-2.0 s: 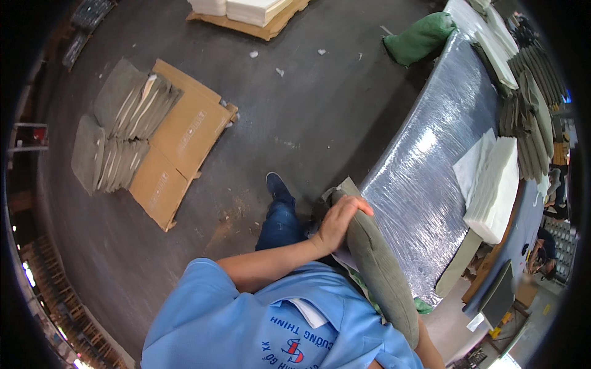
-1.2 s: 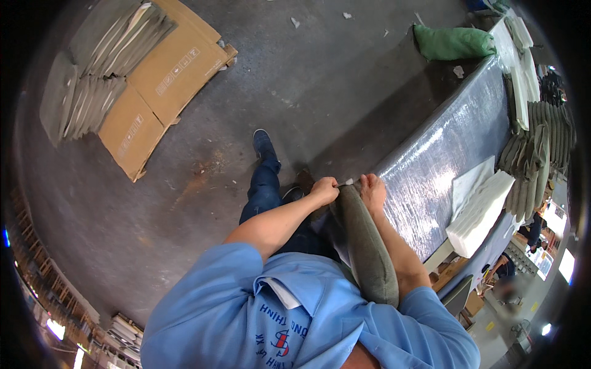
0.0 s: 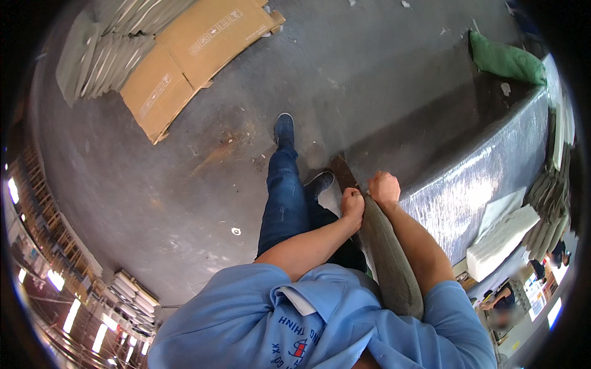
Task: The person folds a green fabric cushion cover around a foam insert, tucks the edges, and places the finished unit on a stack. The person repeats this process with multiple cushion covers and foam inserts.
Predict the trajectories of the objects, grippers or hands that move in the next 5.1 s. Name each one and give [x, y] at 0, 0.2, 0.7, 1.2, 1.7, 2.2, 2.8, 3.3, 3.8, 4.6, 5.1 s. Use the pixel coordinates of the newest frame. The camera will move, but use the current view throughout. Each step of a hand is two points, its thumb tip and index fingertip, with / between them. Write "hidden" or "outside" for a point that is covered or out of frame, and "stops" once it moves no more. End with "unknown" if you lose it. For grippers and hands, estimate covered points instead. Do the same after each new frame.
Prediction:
green fabric-covered cushion: [390, 256] [386, 262] [386, 257] [367, 258] [367, 255] [360, 256] [392, 260] [379, 259] [374, 245] [379, 250] [380, 246]
left hand: [357, 189]/[357, 189] [358, 183]/[357, 188] [361, 163]/[357, 174] [350, 160]/[347, 172] [356, 157]/[356, 171] [355, 157]/[345, 169] [436, 251]/[436, 252] [407, 198]/[401, 215] [350, 156]/[355, 165] [349, 155]/[347, 161] [362, 154]/[359, 162]
right hand: [368, 178]/[374, 181] [369, 178]/[375, 181] [378, 168]/[380, 171] [373, 166]/[371, 166] [375, 165]/[374, 165] [374, 163]/[373, 163] [378, 159]/[376, 159] stops

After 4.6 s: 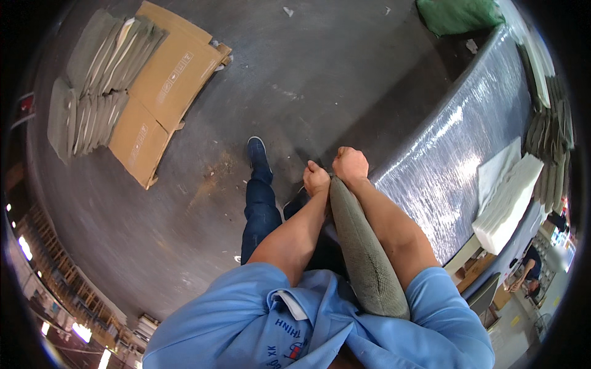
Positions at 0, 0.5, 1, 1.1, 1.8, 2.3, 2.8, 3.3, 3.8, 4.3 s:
green fabric-covered cushion: [364, 249] [361, 244] [358, 269] [354, 275] [357, 268] [388, 277] [413, 294] [411, 290] [391, 271] [373, 309]
left hand: [308, 159]/[312, 165] [314, 155]/[318, 163] [323, 242]/[353, 246] [316, 237]/[347, 239] [321, 224]/[345, 236] [450, 188]/[438, 213] [495, 216]/[480, 223] [499, 181]/[484, 191] [511, 178]/[488, 187] [394, 307]/[420, 305]
right hand: [338, 158]/[339, 158] [338, 155]/[338, 154] [347, 176]/[344, 159] [350, 205]/[335, 185] [381, 280]/[371, 269] [382, 301]/[376, 286] [365, 347]/[371, 328] [366, 342]/[372, 322] [356, 313]/[362, 292] [350, 322]/[361, 300]

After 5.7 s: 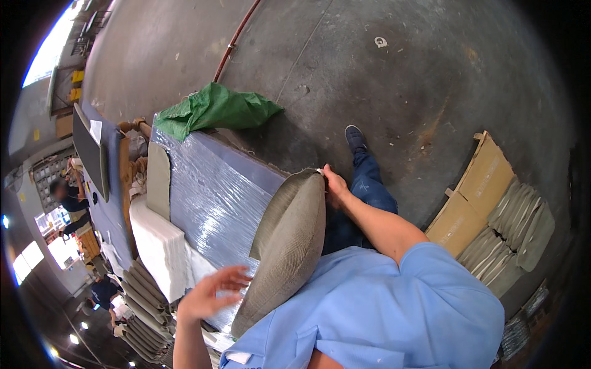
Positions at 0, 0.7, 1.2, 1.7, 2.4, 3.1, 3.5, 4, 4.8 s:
green fabric-covered cushion: [288, 244] [284, 238] [306, 240] [305, 241] [337, 248] [310, 242] [310, 243] [308, 236] [303, 242]
left hand: [249, 293]/[247, 263] [294, 161]/[291, 160] [318, 170]/[317, 167] [312, 166]/[309, 162] [328, 153]/[323, 162] [314, 149]/[309, 160] [310, 174]/[307, 175] [310, 164]/[304, 169] [324, 158]/[318, 166]
right hand: [326, 163]/[314, 171] [323, 159]/[311, 169] [352, 168]/[344, 181] [330, 165]/[334, 181] [338, 167]/[345, 174] [316, 159]/[318, 170] [314, 169]/[320, 169] [314, 161]/[319, 164] [341, 170]/[334, 176]

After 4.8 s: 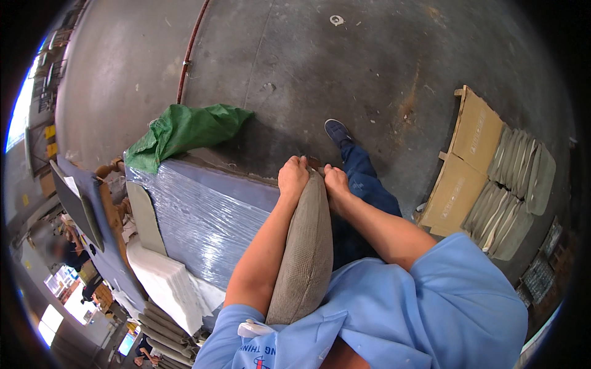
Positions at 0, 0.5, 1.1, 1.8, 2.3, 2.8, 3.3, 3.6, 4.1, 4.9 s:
green fabric-covered cushion: [305, 247] [311, 243] [291, 253] [293, 252] [289, 250] [273, 264] [204, 267] [195, 279] [192, 272] [182, 296]
left hand: [305, 155]/[300, 165] [301, 146]/[297, 158] [264, 157]/[279, 148] [265, 170]/[275, 164] [278, 160]/[276, 153] [252, 196]/[264, 181] [142, 270]/[140, 240] [139, 301]/[127, 276] [154, 297]/[136, 286] [161, 312]/[145, 288]
right hand: [325, 163]/[319, 171] [315, 163]/[322, 166] [318, 192]/[298, 188] [311, 162]/[298, 183] [294, 151]/[293, 178] [292, 146]/[280, 146] [132, 238]/[130, 205] [122, 254]/[123, 237] [132, 250]/[143, 252] [132, 301]/[132, 257]

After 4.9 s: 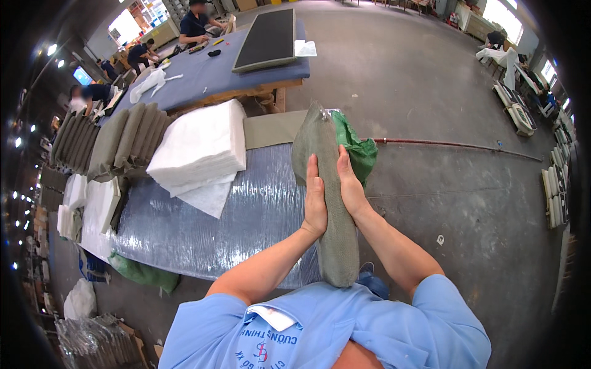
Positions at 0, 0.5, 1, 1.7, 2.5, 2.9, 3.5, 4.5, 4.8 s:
green fabric-covered cushion: [332, 196] [332, 190] [324, 193] [310, 190] [321, 187] [319, 189] [319, 188] [318, 191] [309, 190]
left hand: [317, 175]/[314, 154] [317, 202]/[313, 183] [306, 201]/[313, 194] [278, 124]/[284, 120] [287, 102]/[304, 104] [280, 107]/[288, 106] [292, 133]/[291, 123] [302, 200]/[300, 187] [288, 180]/[290, 166]
right hand: [346, 153]/[341, 146] [360, 182]/[343, 169] [357, 189]/[335, 183] [326, 123]/[307, 127] [325, 98]/[312, 101] [298, 101]/[301, 94] unknown

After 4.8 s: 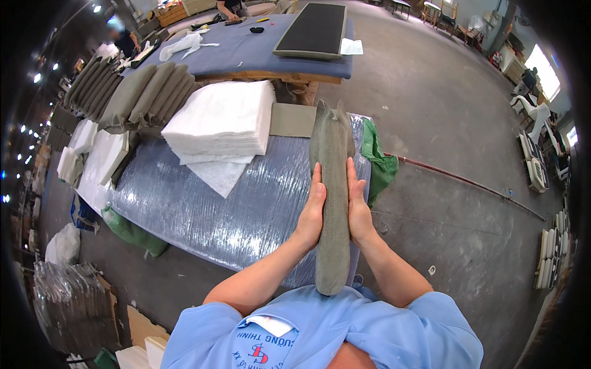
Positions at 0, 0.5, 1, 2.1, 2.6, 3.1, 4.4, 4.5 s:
green fabric-covered cushion: [333, 198] [342, 207] [337, 208] [330, 180] [331, 183] [327, 176] [313, 240] [305, 243]
left hand: [316, 183]/[318, 168] [329, 198]/[327, 177] [325, 227]/[323, 202] [320, 130]/[337, 130] [323, 150]/[319, 129] [325, 242]/[297, 199] [225, 232]/[226, 215] [220, 236]/[229, 219]
right hand: [366, 179]/[347, 161] [369, 194]/[358, 171] [364, 242]/[358, 206] [363, 123]/[331, 123] [340, 144]/[326, 133] [339, 110]/[335, 112] [290, 212]/[290, 224] [279, 215]/[280, 226]

